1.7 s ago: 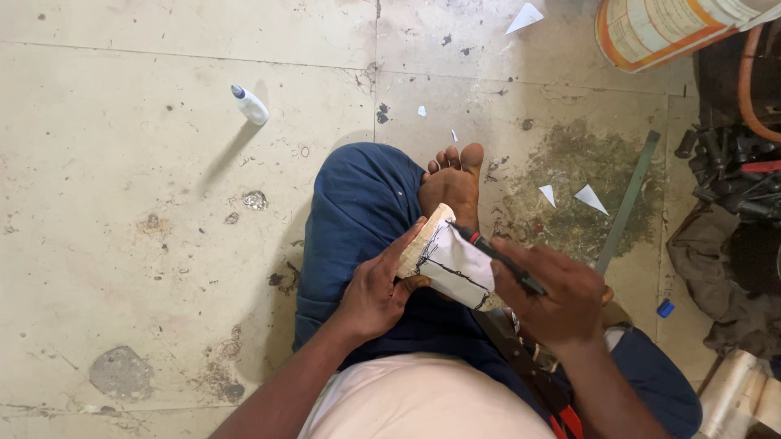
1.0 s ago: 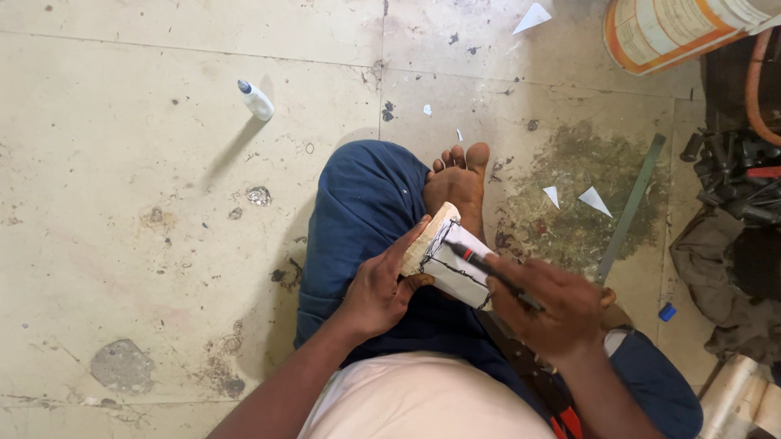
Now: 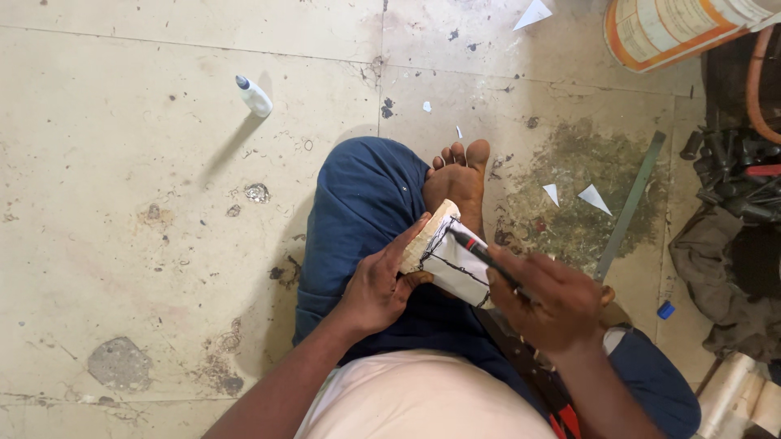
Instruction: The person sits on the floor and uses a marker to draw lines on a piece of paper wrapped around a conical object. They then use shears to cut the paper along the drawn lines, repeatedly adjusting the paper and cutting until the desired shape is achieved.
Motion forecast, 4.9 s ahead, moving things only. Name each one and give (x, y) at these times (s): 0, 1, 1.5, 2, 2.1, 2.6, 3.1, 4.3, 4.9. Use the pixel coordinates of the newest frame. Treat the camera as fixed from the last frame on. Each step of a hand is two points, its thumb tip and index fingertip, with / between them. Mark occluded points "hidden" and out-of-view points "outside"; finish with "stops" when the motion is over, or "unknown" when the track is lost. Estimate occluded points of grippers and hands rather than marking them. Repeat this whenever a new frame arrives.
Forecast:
black marker with red band: (491, 260) (526, 233) (518, 237) (516, 238) (514, 236) (510, 231) (510, 233) (519, 236) (492, 238)
white paper with marker lines: (459, 262) (463, 301) (464, 293) (463, 283) (463, 274) (457, 258) (444, 264) (462, 270) (441, 262)
cream conical figure: (451, 256) (466, 319) (469, 312) (468, 303) (465, 296) (458, 280) (436, 284) (467, 294) (461, 278)
left hand: (422, 275)/(424, 216) (437, 289)/(467, 260) (444, 281)/(471, 255) (434, 233)/(457, 240) (437, 239)/(455, 235) (430, 224)/(451, 226) (424, 223)/(448, 225) (435, 232)/(458, 232) (424, 232)/(442, 239)
right hand: (493, 272)/(495, 248) (515, 279)/(521, 251) (503, 273)/(509, 252) (503, 269)/(507, 251) (500, 265)/(506, 247) (499, 261)/(498, 241) (496, 268)/(497, 250) (505, 269)/(506, 250) (476, 276)/(482, 252)

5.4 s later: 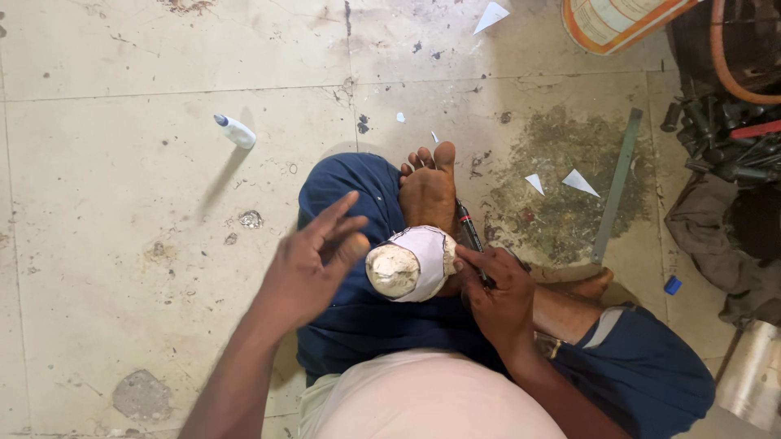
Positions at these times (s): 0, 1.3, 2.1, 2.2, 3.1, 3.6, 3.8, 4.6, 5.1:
black marker with red band: (471, 237) (450, 209) (551, 216) (559, 219) stops
white paper with marker lines: (417, 259) (404, 266) (421, 283) (483, 287) (490, 284) (527, 276) (536, 281) (578, 269) (588, 226)
large shears with red handles: (527, 349) (527, 349) (527, 349) (527, 349) (527, 349) (527, 349) (527, 349) (527, 349) (541, 393)
left hand: (372, 241)/(354, 190) (396, 334)/(351, 240) (376, 334)/(361, 248) (463, 367)/(460, 371) (498, 302)/(504, 255) (505, 293)/(524, 228) (534, 320)/(524, 243) (570, 251)/(580, 232) (597, 197)/(606, 182)
right hand: (459, 264)/(461, 246) (411, 319)/(444, 230) (527, 232)/(556, 206) (552, 243)/(545, 217) (525, 334)/(539, 319) (529, 384)/(582, 297) (539, 309)/(596, 261) (582, 412)/(602, 385) (528, 392)/(550, 369)

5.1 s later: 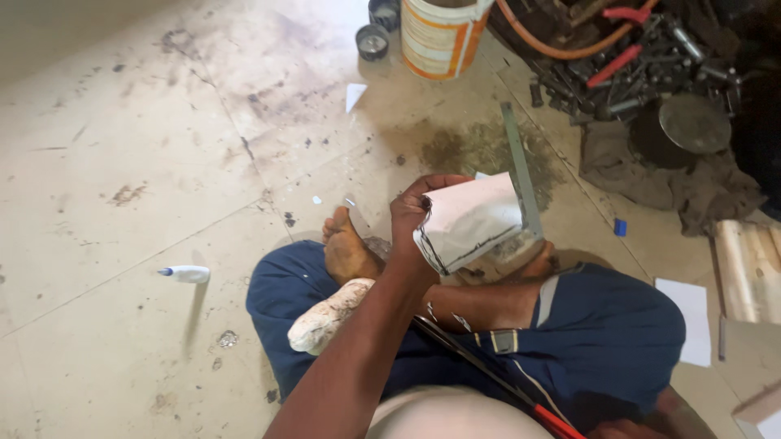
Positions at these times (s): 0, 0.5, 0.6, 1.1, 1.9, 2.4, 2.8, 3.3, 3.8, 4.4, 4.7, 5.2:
white paper with marker lines: (470, 222) (446, 165) (452, 160) (440, 149) (458, 163) (461, 165) (461, 169) (462, 175) (461, 173) (469, 178) (470, 181) (460, 182)
large shears with red handles: (506, 385) (595, 342) (598, 323) (487, 318) (484, 311) (484, 310) (486, 310) (490, 313) stops
left hand: (462, 196)/(464, 181) (409, 149)/(425, 134) (406, 146)/(427, 131) (409, 131)/(421, 118) (420, 150)/(438, 139) (421, 151)/(435, 139) (422, 154)/(434, 141) (437, 163)/(439, 149) (441, 161)/(436, 148) (441, 166)/(442, 148) (450, 169)/(444, 147) (444, 170)/(433, 147)
right hand: (544, 390)/(560, 356) (519, 353)/(529, 322) (520, 351)/(530, 319) (508, 348)/(517, 321) (505, 358)/(517, 332) (507, 359)/(519, 337) (509, 360)/(521, 341) (516, 373)/(511, 335) (512, 370)/(505, 328) (507, 372)/(496, 327) (515, 360)/(516, 321) (515, 377)/(518, 352)

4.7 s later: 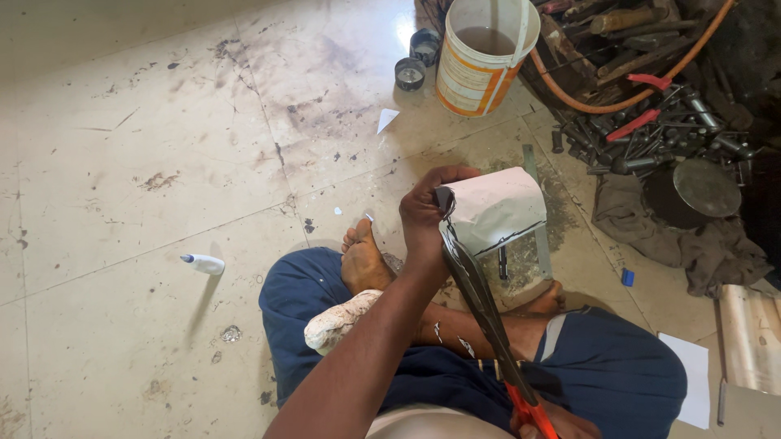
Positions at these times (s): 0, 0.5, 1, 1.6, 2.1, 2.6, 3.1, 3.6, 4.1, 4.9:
white paper with marker lines: (493, 210) (484, 210) (488, 216) (493, 209) (480, 202) (455, 202) (476, 209) (481, 215) (481, 215) (461, 214)
large shears with red handles: (498, 341) (491, 346) (495, 350) (511, 351) (502, 352) (501, 355) (494, 354) (493, 354) (495, 353) (485, 346)
left hand: (475, 197)/(473, 175) (469, 197)/(462, 174) (475, 200)/(469, 181) (479, 195)/(471, 180) (459, 186)/(461, 173) (442, 179)/(448, 166) (468, 193)/(461, 168) (472, 201)/(463, 175) (474, 199)/(463, 172) (417, 210)/(435, 184)
right hand: (512, 396)/(516, 356) (509, 413)/(514, 389) (511, 420)/(513, 396) (523, 425)/(511, 388) (519, 426)/(510, 383) (516, 412)/(513, 382) (526, 423)/(523, 391) (527, 421)/(526, 388) (521, 417)/(518, 387) (506, 395)/(511, 369)

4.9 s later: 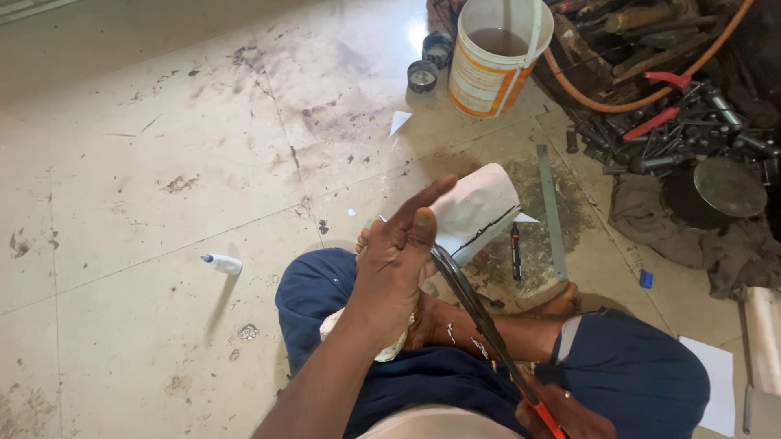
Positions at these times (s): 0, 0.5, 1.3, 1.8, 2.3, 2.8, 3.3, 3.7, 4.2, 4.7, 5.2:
white paper with marker lines: (473, 213) (490, 206) (489, 203) (487, 203) (486, 206) (481, 205) (506, 220) (508, 224) (497, 218) (508, 224) (496, 215)
left hand: (430, 209)/(448, 184) (447, 228)/(466, 209) (464, 248)/(467, 199) (443, 252)/(456, 205) (438, 261)/(456, 209) (437, 268)/(459, 211) (453, 280)/(475, 222) (458, 285)/(483, 225) (447, 281)/(469, 221) (451, 284)/(479, 230) (453, 264)/(472, 223)
right hand: (520, 397)/(526, 371) (521, 407)/(528, 375) (535, 413)/(537, 408) (523, 406)/(518, 361) (518, 406)/(511, 389) (519, 407)/(526, 389) (520, 403)/(523, 380) (519, 402)/(517, 366) (524, 415)/(530, 396) (517, 410)/(519, 373) (522, 412)/(518, 372)

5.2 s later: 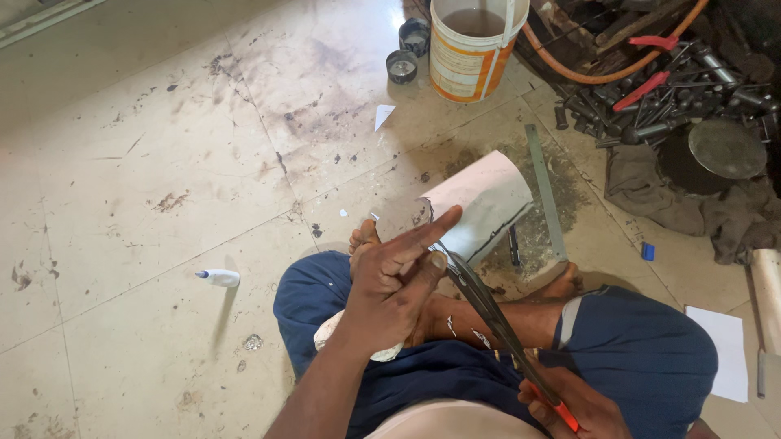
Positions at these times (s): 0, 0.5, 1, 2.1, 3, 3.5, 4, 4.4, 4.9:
white paper with marker lines: (478, 207) (464, 202) (448, 195) (432, 189) (441, 191) (456, 207) (457, 214) stops
left hand: (440, 261)/(455, 217) (424, 270)/(445, 216) (433, 271)/(442, 211) (405, 236)/(419, 200) (407, 261)/(438, 210) (431, 274)/(450, 217) (429, 276)/(454, 229) (429, 276)/(454, 229) (425, 271)/(450, 237)
right hand: (530, 399)/(524, 359) (529, 400)/(524, 356) (535, 403)/(533, 375) (542, 400)/(542, 368) (529, 397)/(528, 367) (527, 397)/(529, 367) (530, 399)/(526, 368) (524, 399)/(523, 363) (520, 391)/(515, 368)

